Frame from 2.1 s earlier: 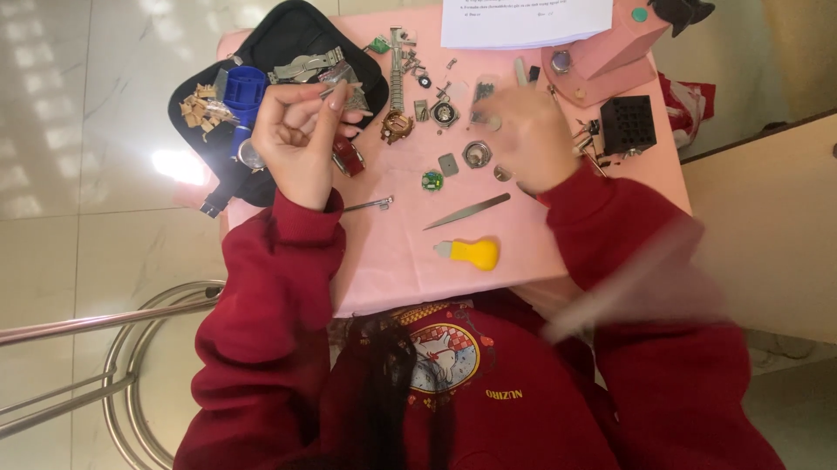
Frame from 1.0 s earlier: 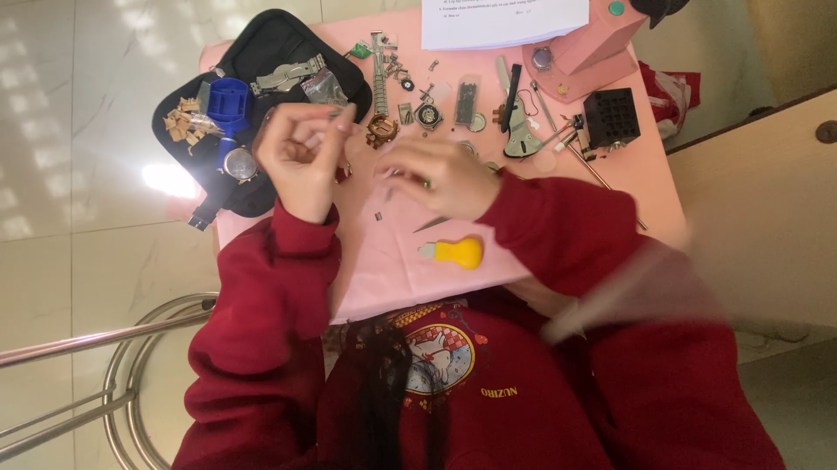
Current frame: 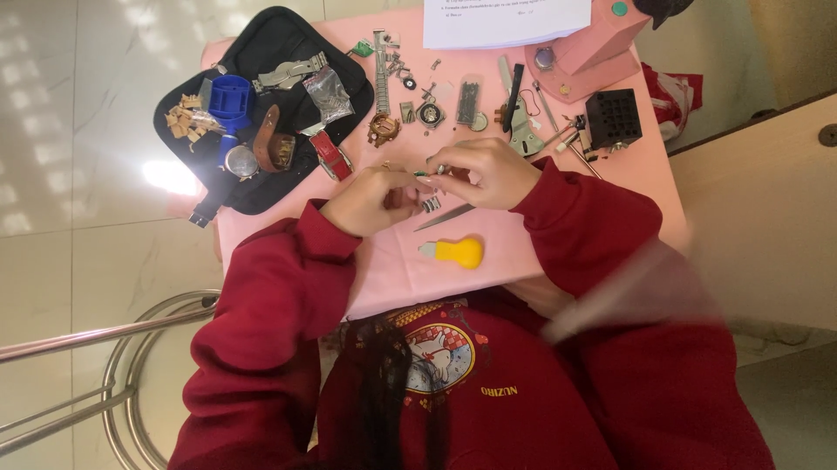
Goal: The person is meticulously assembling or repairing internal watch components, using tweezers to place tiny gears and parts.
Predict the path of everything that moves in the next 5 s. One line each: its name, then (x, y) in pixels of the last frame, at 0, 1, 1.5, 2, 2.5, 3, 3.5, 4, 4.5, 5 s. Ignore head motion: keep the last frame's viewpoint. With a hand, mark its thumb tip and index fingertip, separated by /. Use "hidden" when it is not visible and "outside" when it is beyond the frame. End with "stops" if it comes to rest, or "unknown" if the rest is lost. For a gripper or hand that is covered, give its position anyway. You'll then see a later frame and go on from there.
left hand: (412, 212)/(425, 195) (425, 223)/(426, 203) (421, 215)/(424, 205) (420, 197)/(427, 189) (415, 197)/(420, 187) (415, 197)/(421, 187) (412, 199)/(418, 190) (421, 200)/(426, 189) (427, 194)/(429, 185) (423, 191)/(427, 187)
right hand: (431, 175)/(430, 176) (427, 174)/(431, 174) (427, 172)/(426, 170) (433, 160)/(427, 165) (432, 174)/(426, 174) (428, 179)/(424, 177) (423, 186)/(424, 185) (423, 184)/(423, 186) (424, 181)/(424, 186) (419, 191)/(425, 187)

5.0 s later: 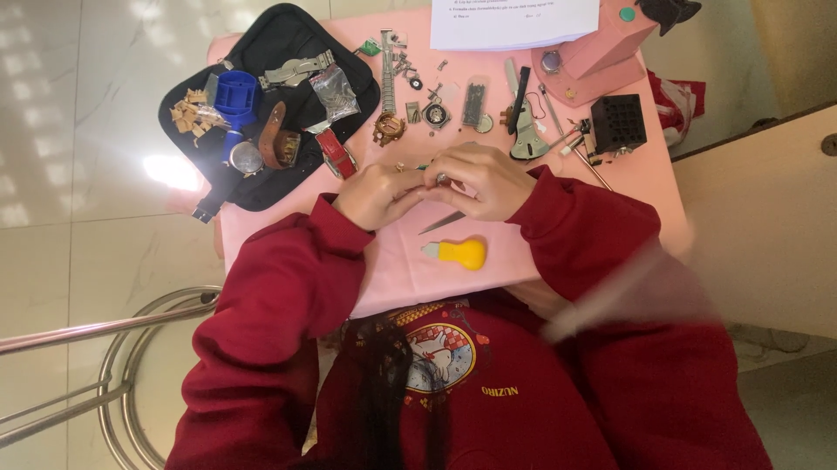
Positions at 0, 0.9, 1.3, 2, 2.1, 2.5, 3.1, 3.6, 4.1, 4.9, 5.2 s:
small watchmaker's hammer: (599, 176) (599, 176) (599, 176) (599, 176) (624, 181) (638, 173) (494, 177) (487, 179) (482, 191) (488, 175) (497, 185)
right hand: (424, 191)/(431, 187) (572, 221)/(580, 209) (561, 185)/(565, 176) (605, 207)/(636, 195) (607, 207)/(629, 204) (638, 180)/(638, 189) (529, 174)/(530, 184) (529, 172)/(534, 188) (520, 178)/(523, 194) (530, 166)/(534, 187) (536, 171)/(539, 192)

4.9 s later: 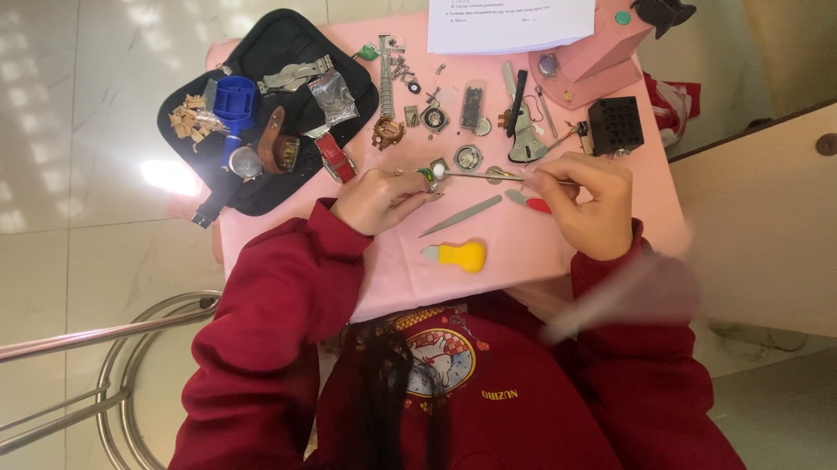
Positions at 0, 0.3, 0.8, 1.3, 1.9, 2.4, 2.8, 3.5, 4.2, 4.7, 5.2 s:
small watchmaker's hammer: (492, 176) (500, 186) (489, 178) (486, 178) (491, 176) (489, 184) (487, 185) (456, 232) stops
right hand: (529, 168)/(533, 188) (535, 172)/(538, 193) (524, 170)/(527, 188) (526, 169)/(530, 185) (525, 168)/(530, 184) (527, 172)/(531, 188) (524, 175)/(530, 188) (471, 228)/(476, 224) stops

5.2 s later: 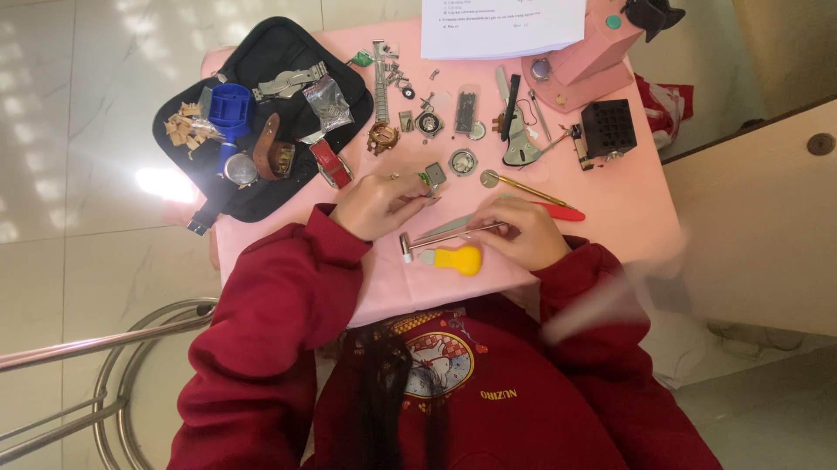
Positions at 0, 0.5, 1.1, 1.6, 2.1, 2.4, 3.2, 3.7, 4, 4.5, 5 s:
left hand: (422, 202)/(425, 193) (423, 203)/(425, 194) (423, 203)/(426, 194) (423, 203)/(426, 193) (417, 204)/(423, 194) (413, 208)/(414, 195) (412, 209)/(410, 201) (411, 208)/(410, 201) (412, 206)/(410, 199) (410, 206)/(412, 195) (409, 209)/(418, 197)
right hand: (464, 238)/(466, 226) (466, 231)/(467, 223) (470, 227)/(475, 227) (455, 198)/(456, 185) (418, 195)/(423, 192) (418, 193)/(422, 192) (418, 196)/(420, 195) (419, 197)/(420, 198) (418, 195)/(420, 198) (417, 194)/(424, 199) (415, 195)/(417, 197)

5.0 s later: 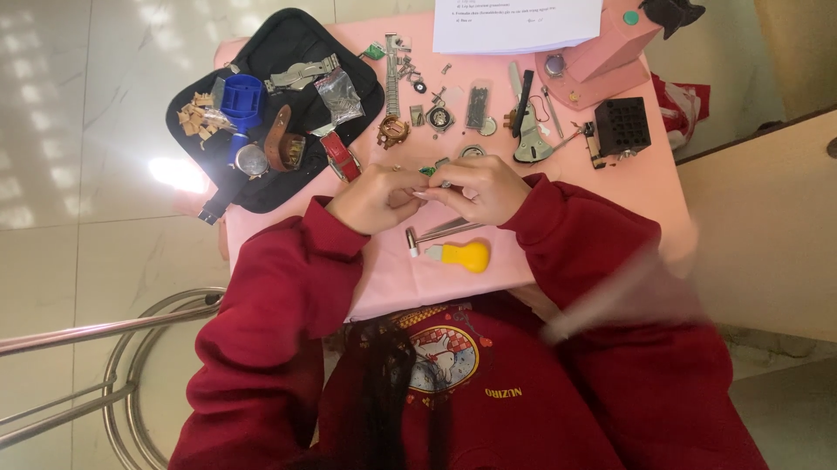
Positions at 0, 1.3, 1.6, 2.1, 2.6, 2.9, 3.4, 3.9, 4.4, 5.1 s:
thin metal pin punch: (445, 185) (445, 186) (445, 187) (446, 186) (445, 185) (444, 186) (447, 194) (451, 194) (460, 195) (461, 192)
right hand: (425, 190)/(428, 193) (427, 189)/(430, 192) (430, 192)/(428, 193) (432, 190)/(435, 195) (424, 192)/(433, 197) (429, 190)/(437, 199) (428, 192)/(440, 192) (433, 191)/(449, 194) (441, 191)/(456, 195) (449, 191)/(464, 195)

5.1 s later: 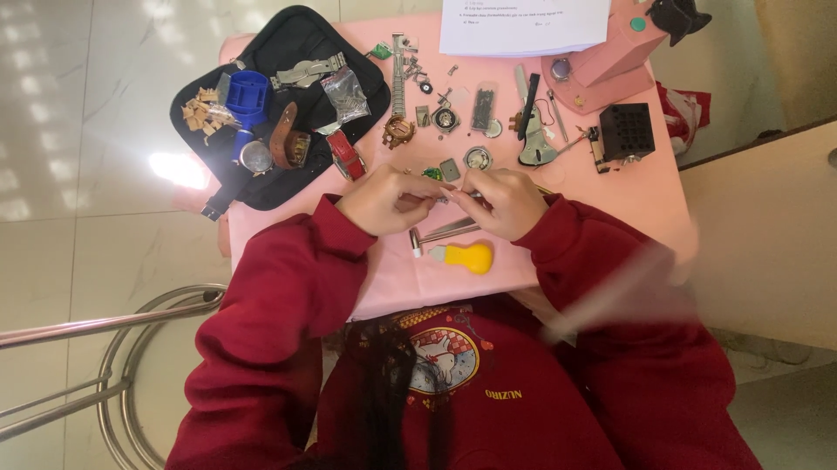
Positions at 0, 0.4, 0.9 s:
right hand: (454, 192)/(469, 196) (456, 188)/(473, 197) (467, 207)/(464, 164)

